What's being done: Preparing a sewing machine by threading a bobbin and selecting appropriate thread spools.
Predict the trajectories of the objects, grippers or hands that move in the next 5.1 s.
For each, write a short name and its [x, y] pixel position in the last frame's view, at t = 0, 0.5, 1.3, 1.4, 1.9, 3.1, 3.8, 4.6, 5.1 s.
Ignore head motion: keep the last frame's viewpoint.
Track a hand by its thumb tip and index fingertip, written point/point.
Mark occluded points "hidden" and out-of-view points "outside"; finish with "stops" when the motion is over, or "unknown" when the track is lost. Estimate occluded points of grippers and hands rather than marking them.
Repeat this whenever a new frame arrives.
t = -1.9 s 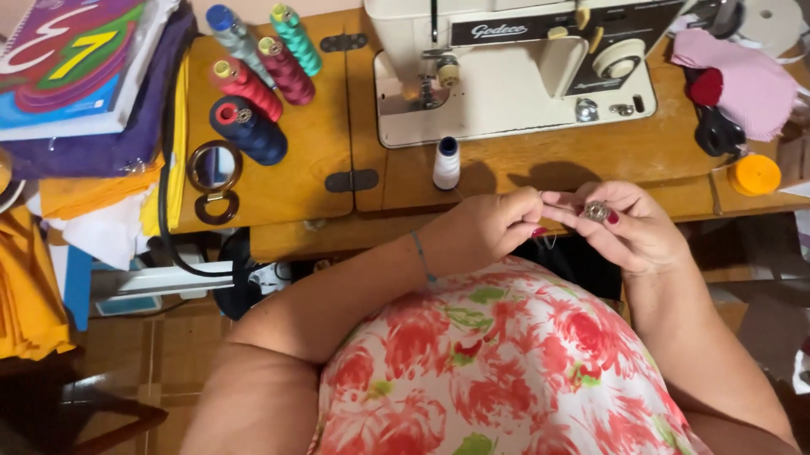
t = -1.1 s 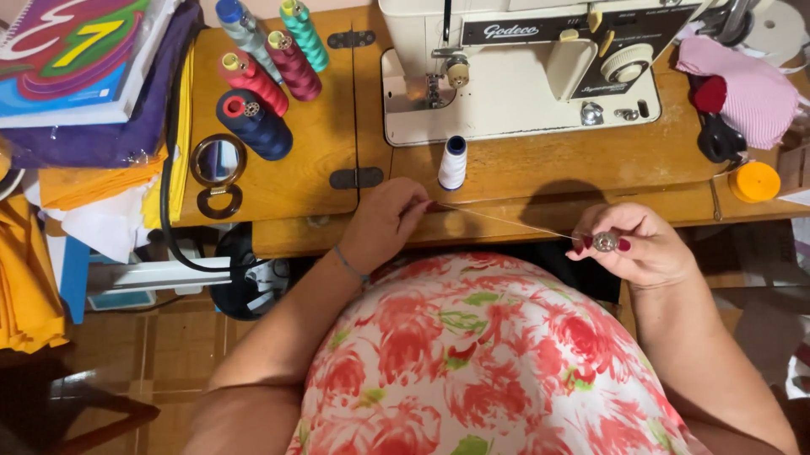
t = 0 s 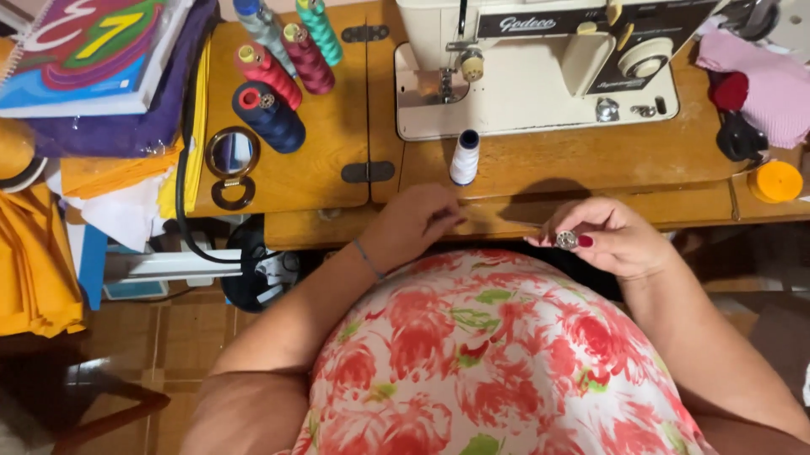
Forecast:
small metal bobbin: [567, 239] [561, 266] [601, 266] [595, 269] [596, 267] [564, 233] [563, 231] [567, 234] [572, 227]
left hand: [461, 220]/[459, 215] [541, 226]/[571, 193] [547, 233]/[565, 194] [560, 226]/[590, 182] [575, 243]/[575, 246] [564, 234]/[561, 232] [556, 229]/[553, 227] [544, 230]/[543, 226] [548, 243]/[541, 242]
right hand: [582, 245]/[559, 233] [575, 272]/[553, 263] [621, 269]/[593, 259] [612, 273]/[588, 262] [613, 273]/[592, 255] [568, 257]/[568, 219] [568, 241]/[567, 219] [573, 247]/[579, 224] [574, 240]/[578, 220]

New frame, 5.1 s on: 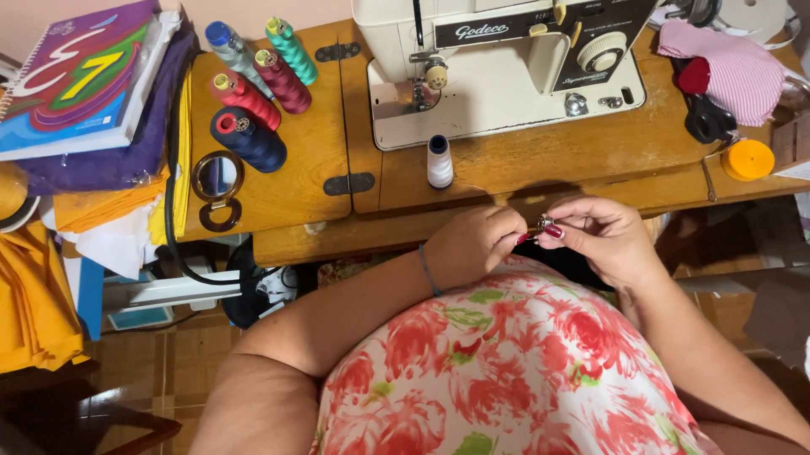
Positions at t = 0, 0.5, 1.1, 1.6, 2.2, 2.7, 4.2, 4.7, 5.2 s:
small metal bobbin: [545, 224] [537, 221] [527, 225] [520, 223] [526, 225] [524, 233] [528, 226] [508, 217] [506, 70]
left hand: [523, 241]/[517, 241] [522, 239]/[522, 243] [518, 223]/[513, 224] [513, 214]/[511, 214] [510, 221]/[509, 220] [516, 225]/[514, 222] [518, 240]/[516, 242] [491, 211]/[489, 214] [469, 105]/[470, 114]
right hand: [550, 236]/[552, 216] [563, 216]/[549, 209] [543, 240]/[535, 216] [537, 251]/[532, 218] [543, 231]/[533, 216] [534, 244]/[533, 225] [531, 239]/[536, 220] [518, 225]/[520, 210] [501, 81]/[518, 65]

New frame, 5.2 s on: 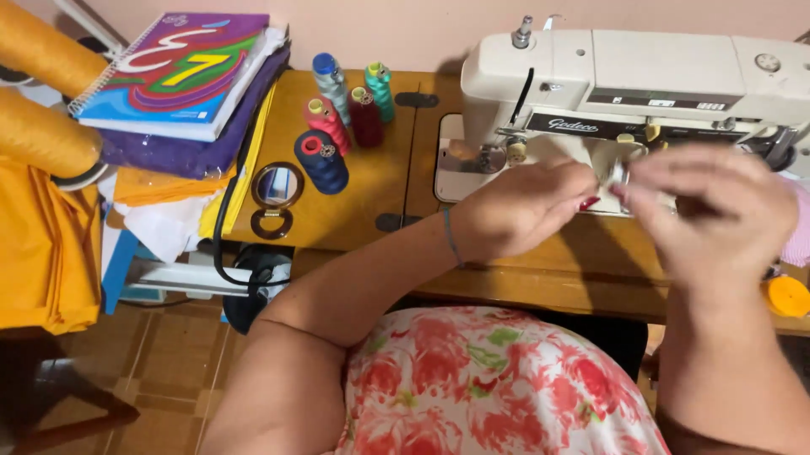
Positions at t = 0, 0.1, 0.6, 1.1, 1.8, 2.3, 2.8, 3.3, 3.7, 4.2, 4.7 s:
small metal bobbin: [616, 177] [606, 160] [608, 169] [599, 196] [608, 174] [567, 217] [756, 168] [737, 161] [728, 157] stops
left hand: [579, 201]/[576, 208] [580, 196]/[580, 203] [582, 185]/[580, 192] [599, 179]/[598, 188] [585, 188]/[580, 204] [585, 186]/[590, 200] [576, 221]/[584, 227] [576, 236]/[575, 243] [572, 253]/[566, 256] [577, 259]/[569, 261] [574, 259]/[569, 265]
right hand: [608, 185]/[630, 177] [605, 168]/[618, 161] [606, 179]/[620, 167] [596, 204]/[608, 192] [603, 191]/[615, 180] [574, 225]/[586, 215] [743, 169]/[767, 173] [722, 162]/[742, 171] [717, 158]/[734, 170] [721, 154]/[738, 170] [718, 155]/[720, 169]

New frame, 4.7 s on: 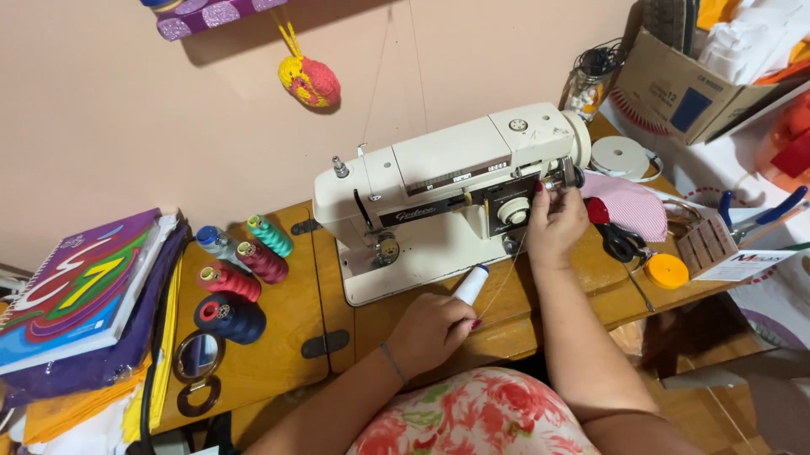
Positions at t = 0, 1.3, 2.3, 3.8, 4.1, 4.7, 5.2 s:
white thread spool: [470, 288] [470, 288] [470, 288] [470, 288] [470, 288] [411, 308] [472, 339]
left hand: [472, 319]/[472, 326] [463, 325]/[464, 330] [485, 287]/[488, 286] [472, 245]/[475, 246] [472, 248]/[474, 249] [460, 256]/[463, 258] [466, 243]/[469, 250]
right hand: [546, 187]/[554, 196] [548, 187]/[550, 191] [569, 180]/[562, 199] [533, 253]/[538, 257] [467, 309]/[476, 265] [437, 323]/[439, 294] [485, 350]/[472, 316]

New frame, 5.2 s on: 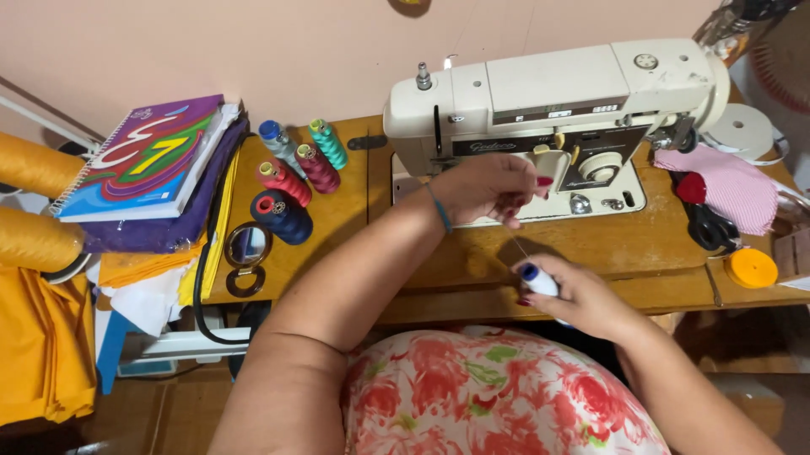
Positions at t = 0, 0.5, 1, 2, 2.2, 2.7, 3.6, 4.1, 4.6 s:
white thread spool: [540, 283] [490, 238] [483, 243] [455, 238] [451, 235] [451, 229] [444, 225] stops
left hand: [542, 186]/[542, 195] [551, 150]/[556, 163] [493, 149]/[509, 170] [434, 144]/[468, 160] [447, 140]/[465, 160] [467, 131]/[486, 145] [473, 125]/[489, 140] [474, 126]/[490, 143] [477, 130]/[493, 146]
right hand: [527, 301]/[521, 265] [459, 249]/[467, 220] [475, 260]/[477, 241] [459, 263]/[463, 243] [456, 266]/[462, 237] [463, 266]/[472, 220] [703, 158]/[667, 192] [695, 148]/[657, 182] [693, 151]/[661, 184]

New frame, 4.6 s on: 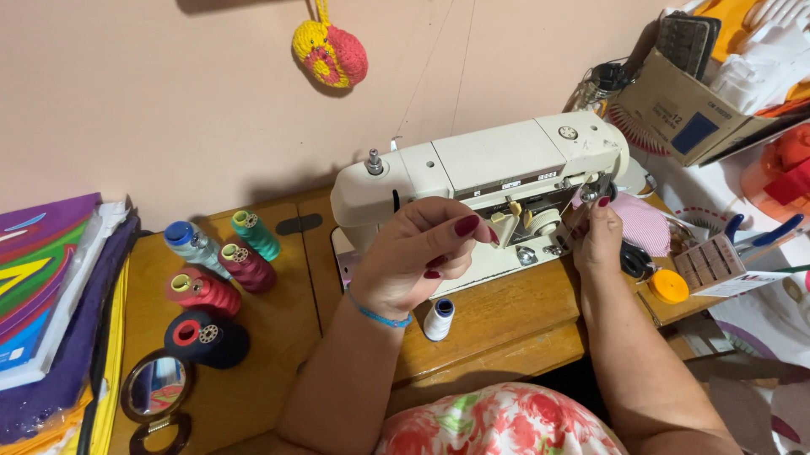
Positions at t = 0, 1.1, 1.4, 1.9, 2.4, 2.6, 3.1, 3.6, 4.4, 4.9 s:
left hand: [469, 221]/[488, 236] [466, 216]/[482, 251] [467, 214]/[480, 249] [472, 219]/[496, 248] [458, 220]/[487, 258] [456, 219]/[487, 254] [460, 213]/[494, 244] [462, 219]/[498, 247] [472, 221]/[509, 251] [471, 221]/[508, 253]
right hand: [607, 197]/[587, 226] [603, 195]/[571, 220] [595, 200]/[576, 221] stops

